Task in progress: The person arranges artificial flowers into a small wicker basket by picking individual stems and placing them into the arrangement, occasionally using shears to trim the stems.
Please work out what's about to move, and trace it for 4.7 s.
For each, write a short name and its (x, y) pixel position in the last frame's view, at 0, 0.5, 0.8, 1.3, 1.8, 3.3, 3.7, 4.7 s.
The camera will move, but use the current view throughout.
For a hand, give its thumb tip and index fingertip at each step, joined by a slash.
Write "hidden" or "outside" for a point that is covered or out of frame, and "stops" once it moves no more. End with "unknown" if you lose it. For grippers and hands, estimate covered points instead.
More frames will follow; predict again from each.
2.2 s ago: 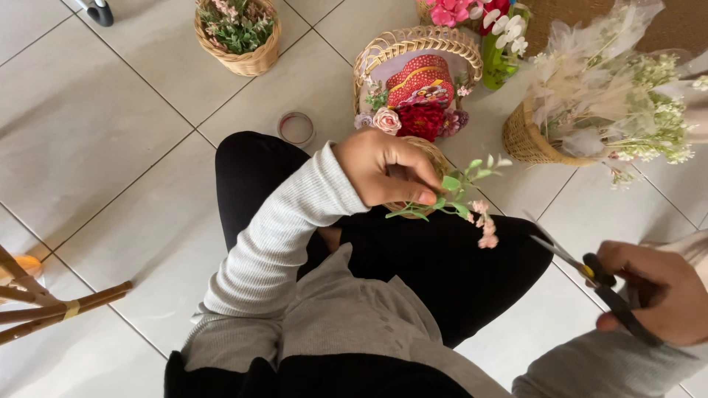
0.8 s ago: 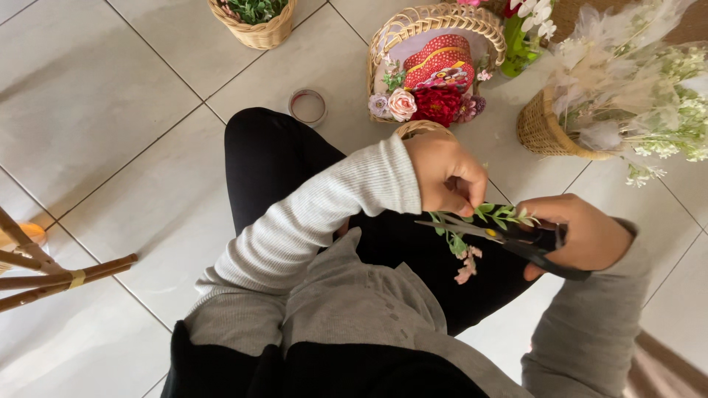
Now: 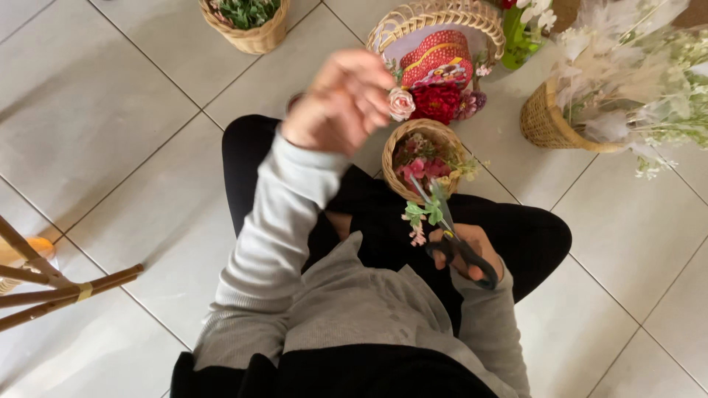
black-handled scissors: (450, 235) (467, 230) (458, 223) (457, 211) (470, 253) (454, 205) (453, 204) (452, 210)
pink flower sprig with green leaves: (420, 217) (446, 212) (449, 209) (444, 195) (407, 159) (434, 205) (438, 207) (443, 213)
left hand: (348, 94)/(375, 60) (448, 201)/(465, 183) (447, 200)/(446, 187) (444, 177)/(451, 182) (400, 138)/(402, 140) (442, 181)/(441, 186) (452, 184)/(451, 193) (453, 191)/(450, 202)
right hand: (481, 274)/(437, 251) (497, 280)/(445, 242) (475, 268)/(449, 236) (459, 258)/(441, 232) (491, 301)/(452, 271) (452, 246)/(435, 228) (445, 247)/(439, 228) (451, 251)/(435, 239)

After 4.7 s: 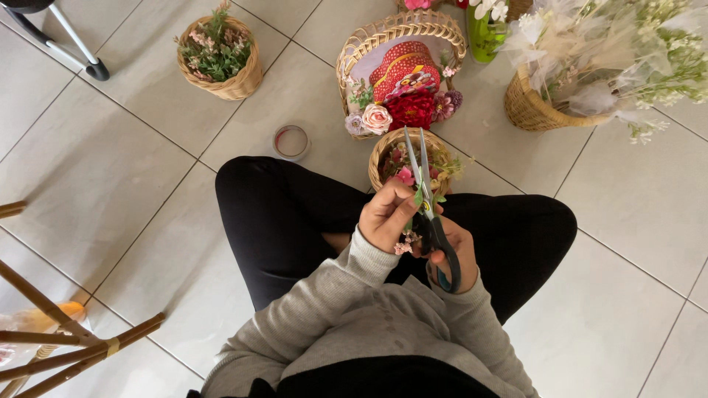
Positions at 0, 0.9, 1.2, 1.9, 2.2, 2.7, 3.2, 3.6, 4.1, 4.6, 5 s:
black-handled scissors: (430, 214) (432, 218) (431, 218) (429, 222) (431, 223) (432, 223) (430, 220) (427, 220) (457, 203) (429, 194) (417, 207)
pink flower sprig with green leaves: (414, 221) (416, 227) (416, 229) (412, 231) (415, 234) (414, 234) (412, 234) (410, 235) (410, 209) (370, 175) (404, 166)
left hand: (419, 198)/(419, 209) (423, 205)/(423, 215) (421, 205)/(421, 216) (418, 201)/(415, 173) (419, 203)/(419, 177) (418, 204)/(417, 187) (415, 204)/(414, 191) (415, 203)/(413, 190) (400, 199)/(397, 179) (352, 169)/(354, 164) (368, 172)/(365, 166)
right hand: (434, 256)/(421, 245) (444, 264)/(426, 240) (438, 266)/(432, 249) (438, 278)/(420, 245) (444, 277)/(425, 246) (450, 272)/(433, 241) (443, 275)/(427, 239) (432, 273)/(424, 243) (455, 246)/(450, 233) (426, 217)/(456, 198) (413, 192)/(417, 175)

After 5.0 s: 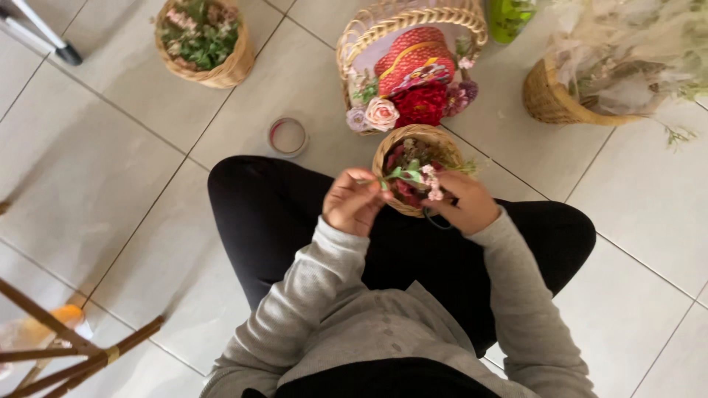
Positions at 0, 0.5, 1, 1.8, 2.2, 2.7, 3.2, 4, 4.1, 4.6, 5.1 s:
pink flower sprig with green leaves: (414, 177) (467, 144) (493, 75) (464, 82) (466, 78) (467, 78) (468, 80) (470, 76) (469, 75) (459, 89) (460, 86)
left hand: (375, 187)/(371, 180) (432, 170)/(430, 159) (337, 142)/(334, 143) (342, 132)/(337, 134) stops
right hand: (423, 202)/(427, 183) (438, 162)/(444, 151) (470, 79)/(477, 75) (459, 77)/(461, 76) (458, 87)/(463, 96) (458, 87)/(457, 88) (456, 88)/(458, 94) (457, 79)/(459, 76) (456, 81)/(457, 77) stops

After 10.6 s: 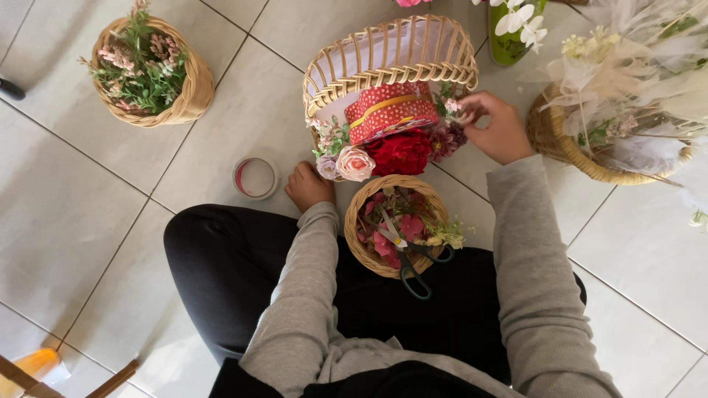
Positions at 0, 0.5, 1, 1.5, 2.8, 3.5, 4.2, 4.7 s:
pink flower sprig with green leaves: (452, 111) (451, 111) (452, 106) (459, 108) (467, 104) (455, 108) stops
right hand: (465, 124)/(458, 106) (449, 122)/(453, 110) (445, 118)/(452, 105) (456, 113)/(462, 107) (457, 113)/(462, 108) (466, 112)/(470, 101) (469, 113)/(463, 109) (456, 114)/(463, 110)

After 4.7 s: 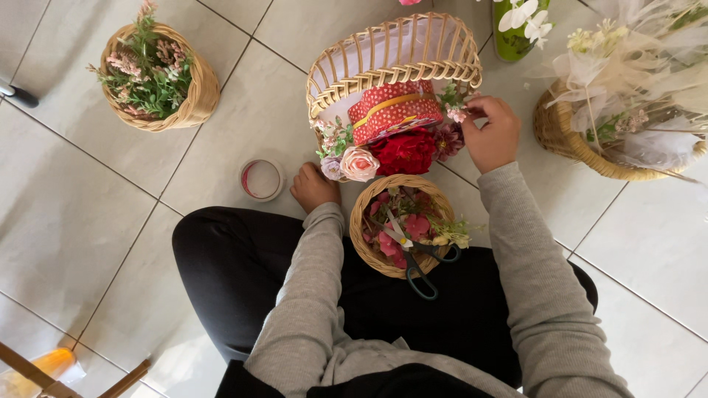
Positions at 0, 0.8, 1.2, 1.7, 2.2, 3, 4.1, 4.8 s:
right hand: (459, 112)/(465, 107) (465, 115)/(470, 101) (459, 108)/(471, 95) (463, 119)/(477, 97) (462, 116)/(476, 94) (456, 117)/(473, 95) (453, 113)/(453, 104) (454, 114)/(456, 108)

